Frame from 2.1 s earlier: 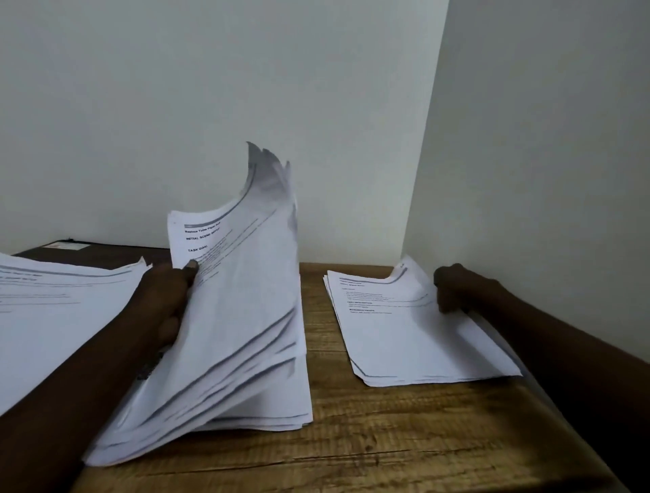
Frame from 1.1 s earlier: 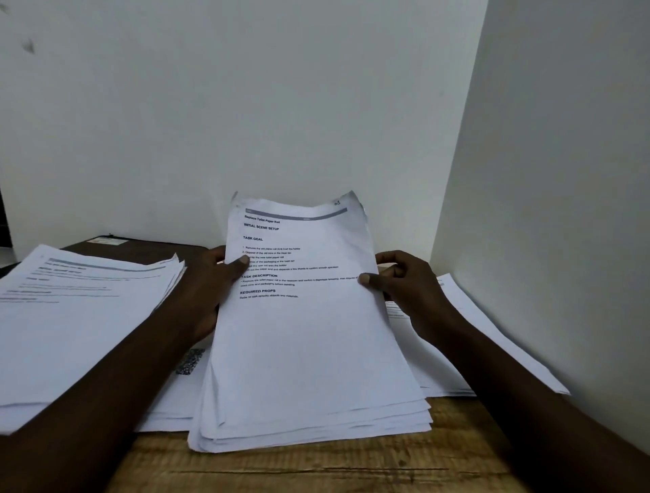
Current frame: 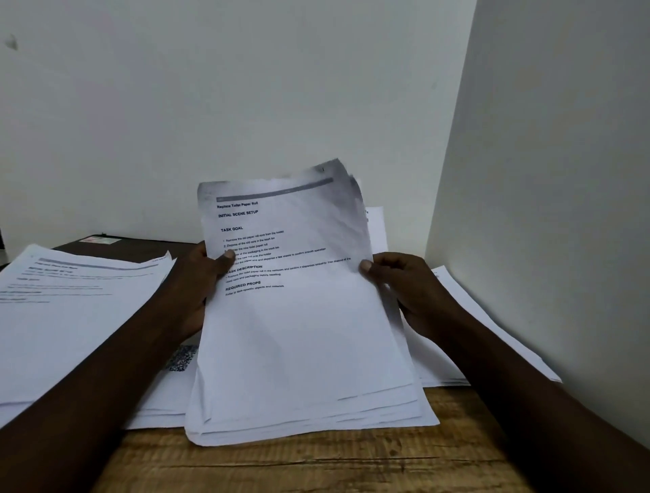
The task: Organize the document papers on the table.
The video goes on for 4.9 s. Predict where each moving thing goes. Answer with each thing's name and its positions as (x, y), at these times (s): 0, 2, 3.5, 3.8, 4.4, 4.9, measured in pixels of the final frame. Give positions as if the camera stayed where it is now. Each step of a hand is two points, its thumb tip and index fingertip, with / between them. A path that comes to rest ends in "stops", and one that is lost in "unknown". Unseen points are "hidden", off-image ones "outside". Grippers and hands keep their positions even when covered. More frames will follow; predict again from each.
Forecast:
sheaf of printed pages: (297, 305) (246, 280) (291, 304) (290, 302) (297, 306) (296, 305)
left hand: (232, 254)/(237, 244) (189, 244)/(192, 244) (233, 257)/(237, 246) (232, 261)/(237, 246) stops
right hand: (360, 266)/(358, 277) (382, 282)/(393, 285) (391, 262)/(398, 264) (355, 261)/(346, 271) (388, 244)/(383, 262) (378, 237)/(365, 259)

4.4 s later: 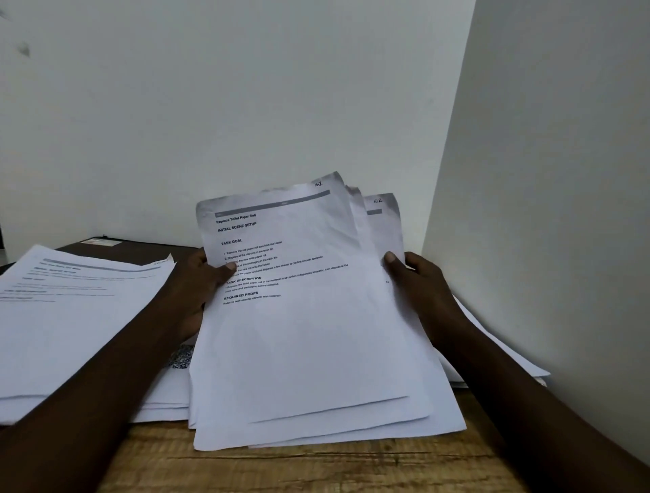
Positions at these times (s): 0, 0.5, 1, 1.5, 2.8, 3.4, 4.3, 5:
sheaf of printed pages: (297, 310) (296, 308) (302, 310) (305, 313) (261, 285) (276, 294) (274, 289) (290, 308)
printed paper sheet: hidden hidden hidden hidden (300, 386) (325, 402) (426, 271) (433, 342)
left hand: (235, 269)/(240, 254) (237, 268)/(242, 255) (244, 267)/(252, 254) (250, 269)/(258, 258) (228, 262)/(235, 247) (226, 261)/(230, 248) (210, 241)/(221, 245) (229, 254)/(239, 258)
right hand: (385, 252)/(380, 269) (376, 245)/(363, 266) (372, 248)/(386, 272) (390, 234)/(390, 248) (420, 289)/(428, 276) (376, 256)/(358, 279) (457, 256)/(455, 258) (383, 253)/(379, 268)

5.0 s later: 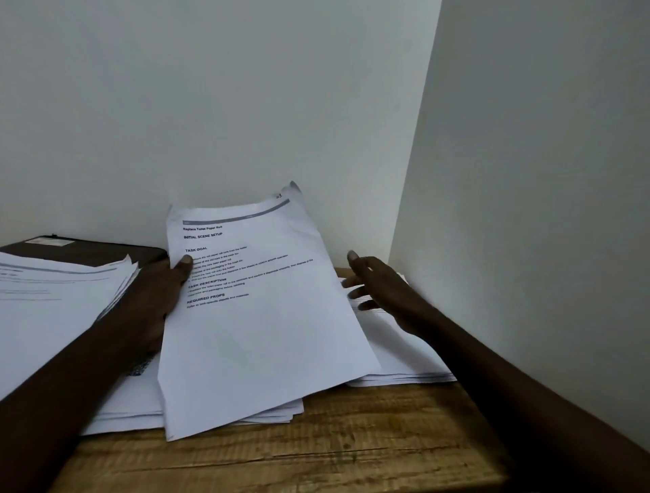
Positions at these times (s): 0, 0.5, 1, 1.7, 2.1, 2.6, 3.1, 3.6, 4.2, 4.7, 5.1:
sheaf of printed pages: (256, 310) (346, 287) (369, 323) hidden hidden hidden hidden hidden hidden hidden hidden
stack of printed documents: (401, 346) (401, 346) (401, 346) (397, 327) (404, 330) (402, 330) (394, 330) (395, 275) (456, 182) (458, 219) (431, 232)
left hand: (192, 255)/(202, 259) (209, 247)/(222, 266) (240, 271)/(246, 284) (364, 280)/(351, 284) (354, 282)/(352, 283) (362, 280)/(356, 283) (345, 280)/(334, 285) (334, 254)/(331, 239) (362, 176)/(353, 153) (365, 192)/(360, 177) (360, 220)/(352, 204)
right hand: (349, 254)/(346, 269) (384, 264)/(380, 270) (411, 294)/(414, 280) (405, 309)/(407, 297) (406, 308)/(406, 300) (404, 307)/(406, 299) (404, 309)/(405, 300) (394, 259)/(416, 261) (438, 187)/(439, 173) (455, 173)/(458, 163) (434, 199)/(436, 189)

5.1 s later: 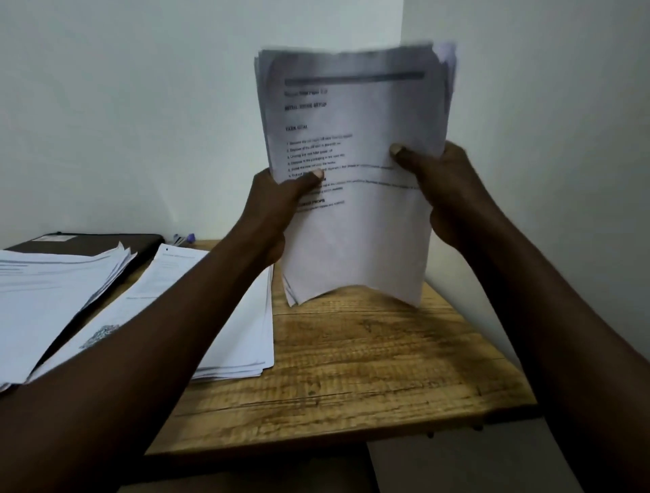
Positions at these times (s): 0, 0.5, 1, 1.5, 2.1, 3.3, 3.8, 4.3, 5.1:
stack of printed documents: (353, 173) (345, 243) (297, 302) (299, 316) (293, 318) (291, 298) stops
left hand: (322, 179)/(314, 164) (287, 220)/(310, 215) (237, 222)/(248, 225) (239, 240)/(246, 236) (242, 242)/(250, 237) (225, 231)/(233, 229) (231, 236)/(240, 236) (227, 235)/(236, 233) (224, 231)/(233, 227)
right hand: (394, 146)/(398, 136) (377, 121)/(372, 116) (324, 229)/(319, 226) (342, 227)/(335, 224) (343, 205)/(326, 215) (330, 228)/(322, 238) (332, 228)/(341, 217) (332, 228)/(337, 221) (322, 224)/(347, 210)

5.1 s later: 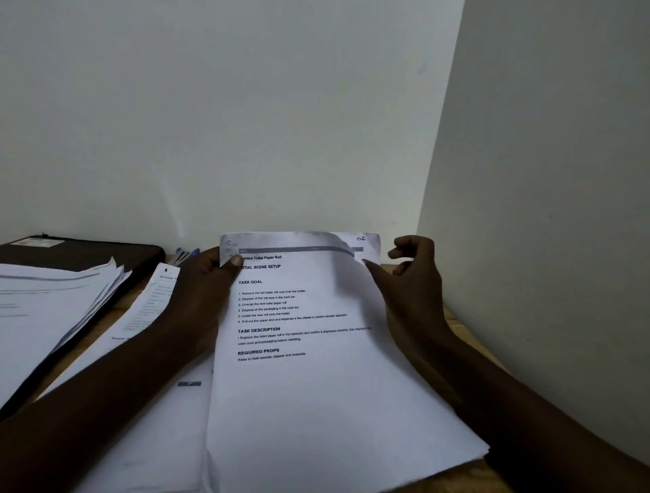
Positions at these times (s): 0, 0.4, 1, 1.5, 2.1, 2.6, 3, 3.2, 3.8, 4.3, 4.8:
right hand: (360, 260)/(391, 245) (384, 259)/(389, 249) (368, 246)/(379, 262) (357, 268)/(388, 249) (370, 256)/(380, 249) (355, 236)/(349, 288) (359, 261)/(397, 237) (370, 263)/(394, 246) (381, 266)/(378, 250) (353, 250)/(362, 264) (367, 257)/(396, 241)

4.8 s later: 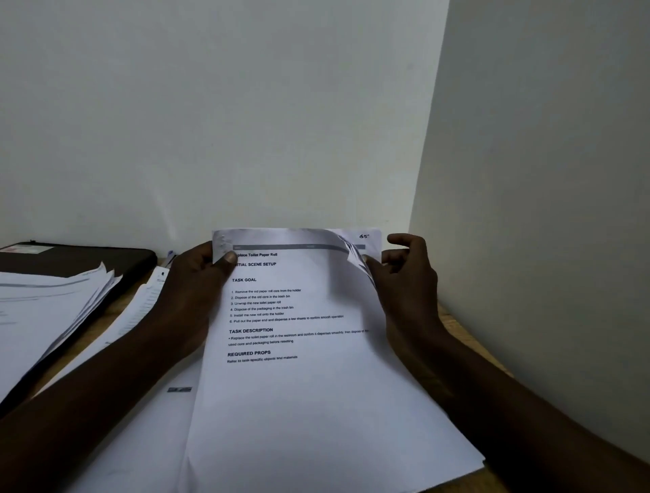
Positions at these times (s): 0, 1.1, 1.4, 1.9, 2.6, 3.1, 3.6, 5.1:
stack of printed documents: (307, 348) (304, 347) (305, 348) (302, 344) (301, 345) (301, 344) (297, 342) (418, 184)
left hand: (234, 256)/(247, 250) (230, 255)/(244, 247) (230, 257)/(243, 247) (227, 253)/(239, 245) (229, 253)/(242, 245) (227, 252)/(243, 244) (222, 251)/(235, 245) (372, 147)/(365, 120)
right hand: (359, 255)/(388, 238) (349, 259)/(386, 239) (367, 264)/(380, 244) (365, 255)/(369, 255) (349, 258)/(372, 242) (362, 253)/(376, 256) (326, 256)/(342, 266) (493, 149)/(497, 120)

